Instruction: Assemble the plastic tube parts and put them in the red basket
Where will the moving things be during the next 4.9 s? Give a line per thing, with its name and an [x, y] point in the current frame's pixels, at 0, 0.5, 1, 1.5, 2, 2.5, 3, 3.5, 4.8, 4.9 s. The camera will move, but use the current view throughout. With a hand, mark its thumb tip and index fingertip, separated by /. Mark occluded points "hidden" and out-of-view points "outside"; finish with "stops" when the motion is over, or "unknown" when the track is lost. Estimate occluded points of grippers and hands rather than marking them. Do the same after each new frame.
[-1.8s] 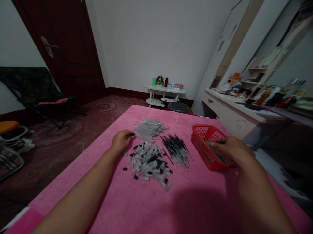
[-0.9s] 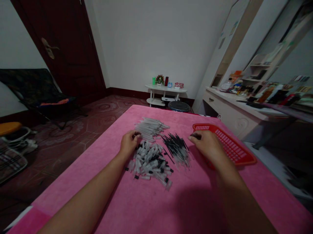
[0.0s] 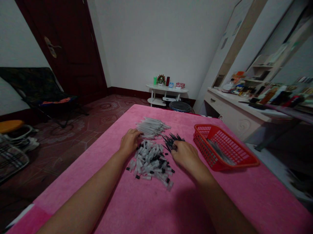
translucent pen barrel: [142, 135] [145, 136] [147, 138] [144, 136] [136, 133] [142, 135] [149, 139] [151, 140] stops
small pen end piece: hidden hidden hidden hidden [165, 151] [166, 144] [166, 142] [164, 143] hidden hidden
left hand: [140, 138]/[144, 136] [142, 139]/[147, 136] [144, 141]/[153, 139] [143, 138]/[148, 136] [140, 133]/[140, 130] [143, 136]/[146, 133] [146, 141]/[152, 139] [147, 142]/[153, 141] stops
right hand: [174, 150]/[173, 150] [172, 146]/[168, 144] [170, 147]/[166, 146] [174, 136]/[172, 137] [168, 150]/[165, 148] [168, 145]/[163, 144] [167, 142]/[165, 140] [167, 144]/[164, 142] [165, 144]/[167, 147] [166, 142]/[168, 151]

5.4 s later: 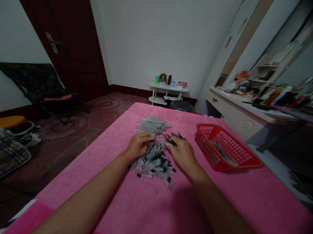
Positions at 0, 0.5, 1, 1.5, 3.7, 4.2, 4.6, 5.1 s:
translucent pen barrel: [155, 140] [155, 140] [138, 128] [144, 135] [221, 146] hidden hidden hidden
clear pen cap: hidden hidden [166, 159] [165, 146] hidden hidden hidden hidden
left hand: [150, 142]/[156, 140] [150, 141]/[155, 139] [145, 130]/[141, 127] [152, 136]/[148, 135] [142, 138]/[146, 137] [136, 136]/[139, 135] [138, 135]/[144, 132] [142, 137]/[147, 134]
right hand: [166, 143]/[169, 147] [168, 143]/[169, 151] [168, 162]/[164, 158] [166, 147]/[165, 145] [216, 139]/[221, 144] [174, 153]/[171, 153] [173, 153]/[172, 152] [178, 150]/[178, 151]

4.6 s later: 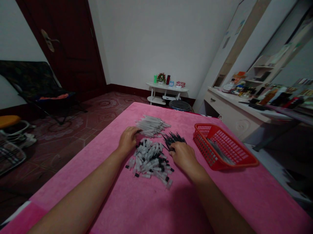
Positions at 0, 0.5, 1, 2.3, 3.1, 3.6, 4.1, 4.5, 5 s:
translucent pen barrel: [139, 131] [143, 133] [144, 134] [137, 130] [144, 136] [148, 137] [150, 139] [153, 141] [153, 140]
small pen end piece: hidden hidden hidden [167, 148] [164, 147] [167, 141] [166, 142] [166, 142] hidden
left hand: [136, 135]/[142, 132] [140, 136]/[145, 134] [140, 138]/[146, 135] [140, 132]/[142, 129] [145, 137]/[148, 134] [147, 140]/[153, 138] [148, 141]/[153, 140] stops
right hand: [171, 153]/[170, 152] [176, 150]/[176, 151] [176, 146]/[176, 148] [168, 148]/[167, 148] [164, 149]/[162, 146] [167, 142]/[168, 140] [167, 143]/[166, 141] [169, 142]/[168, 141] [169, 141]/[169, 146]

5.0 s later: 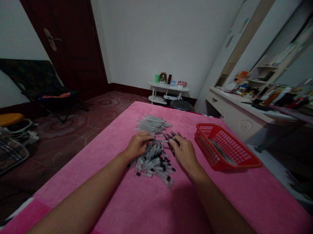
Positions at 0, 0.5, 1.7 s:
right hand: [171, 140]/[171, 145] [168, 142]/[170, 145] [167, 142]/[169, 152]

